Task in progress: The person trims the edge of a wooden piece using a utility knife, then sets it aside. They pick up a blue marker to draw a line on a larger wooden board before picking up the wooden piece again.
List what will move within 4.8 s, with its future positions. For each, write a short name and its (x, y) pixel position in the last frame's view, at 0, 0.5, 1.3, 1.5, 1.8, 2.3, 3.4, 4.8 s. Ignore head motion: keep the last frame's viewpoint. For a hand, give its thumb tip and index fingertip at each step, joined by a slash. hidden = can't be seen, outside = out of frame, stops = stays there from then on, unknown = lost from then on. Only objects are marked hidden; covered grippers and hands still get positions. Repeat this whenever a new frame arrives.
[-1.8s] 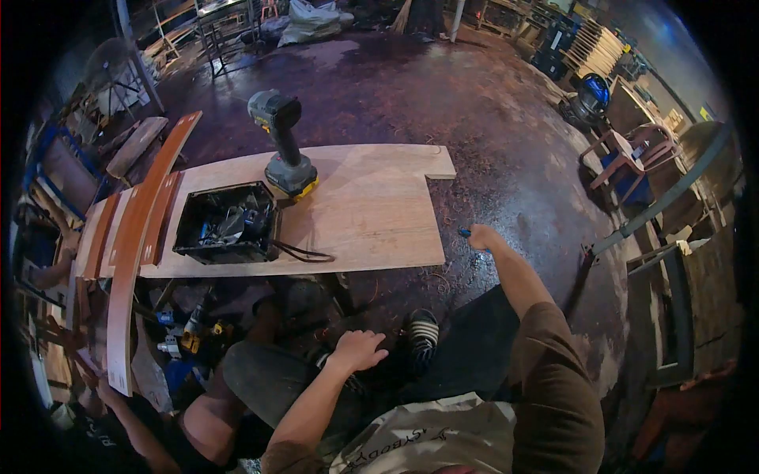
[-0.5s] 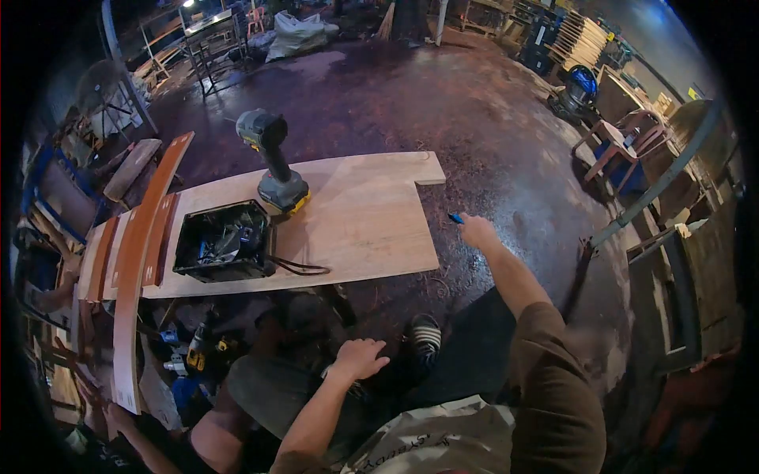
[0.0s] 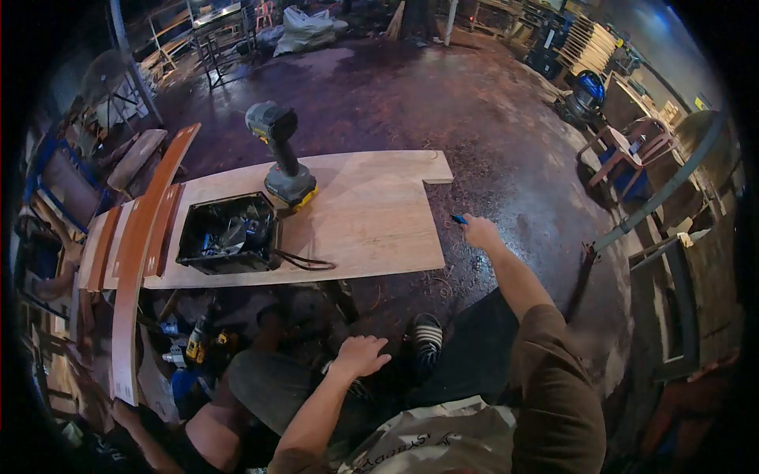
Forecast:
blue utility knife: (461, 220) (465, 218) (492, 195) (494, 191) (488, 191) (472, 203) (501, 156) (473, 247)
right hand: (464, 222)/(466, 217) (470, 225)/(473, 218) (487, 199)/(492, 185) (489, 197)/(497, 184) (486, 197)/(492, 184) (473, 210)/(477, 195) (500, 164)/(500, 148) (474, 249)/(475, 249)

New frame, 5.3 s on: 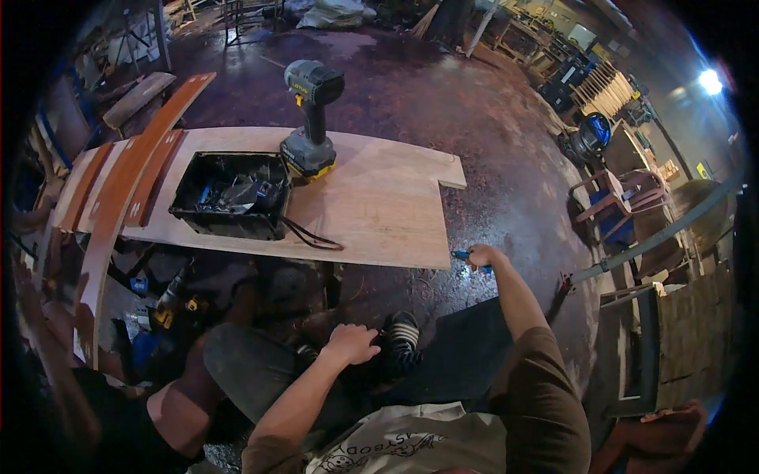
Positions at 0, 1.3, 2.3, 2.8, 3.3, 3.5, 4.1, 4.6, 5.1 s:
left hand: (378, 347)/(373, 332) (378, 347)/(374, 331) (378, 347)/(374, 331) (378, 348)/(374, 332) (378, 348)/(374, 332) (378, 347)/(374, 331) (377, 348)/(374, 332) (375, 351)/(368, 340) (367, 348)/(360, 339)

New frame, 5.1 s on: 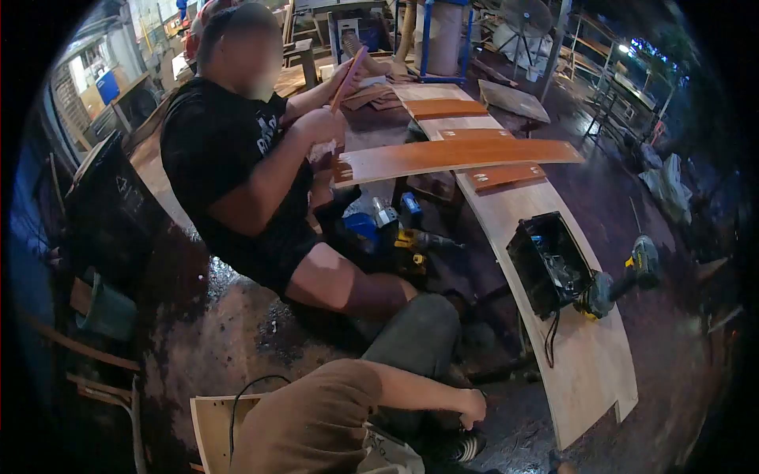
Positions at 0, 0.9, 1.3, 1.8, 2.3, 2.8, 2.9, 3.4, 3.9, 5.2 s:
blue utility knife: (557, 467) (559, 462) (575, 451) (588, 455) (591, 453) (594, 460) (594, 462) (596, 459) (592, 458) (587, 457)
left hand: (465, 424)/(468, 416) (450, 429)/(455, 422) (449, 430)/(453, 422) (450, 429)/(454, 422) (456, 428)/(460, 421) (466, 427)/(471, 420) stops
right hand: (559, 452)/(561, 454) (559, 460)/(565, 458) (564, 453)/(571, 452) (570, 451)/(578, 451) (576, 456)/(584, 456) (588, 463)/(598, 460) (587, 465)/(597, 462) (587, 465)/(602, 460) (585, 464)/(598, 458) (581, 464)/(593, 457)

